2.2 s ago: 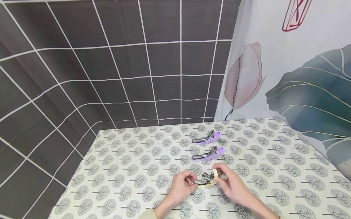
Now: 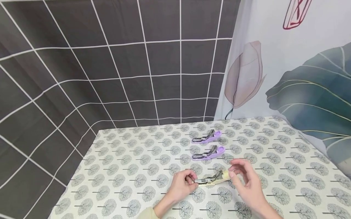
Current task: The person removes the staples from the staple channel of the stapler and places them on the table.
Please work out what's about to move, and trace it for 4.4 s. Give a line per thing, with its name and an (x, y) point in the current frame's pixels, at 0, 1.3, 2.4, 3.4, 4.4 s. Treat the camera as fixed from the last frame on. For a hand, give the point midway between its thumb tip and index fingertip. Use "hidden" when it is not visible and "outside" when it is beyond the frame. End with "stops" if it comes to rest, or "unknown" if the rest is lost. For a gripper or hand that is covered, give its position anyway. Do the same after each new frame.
strip of silver staples: hidden hidden hidden (200, 179) (208, 173)
right hand: (232, 169) (204, 185) (202, 184) (200, 181) (210, 174)

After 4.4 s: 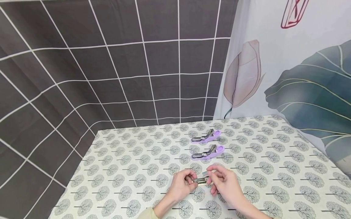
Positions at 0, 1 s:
pale yellow stapler: (206, 180) (213, 178)
strip of silver staples: (208, 172) (236, 168)
right hand: (209, 173) (241, 166)

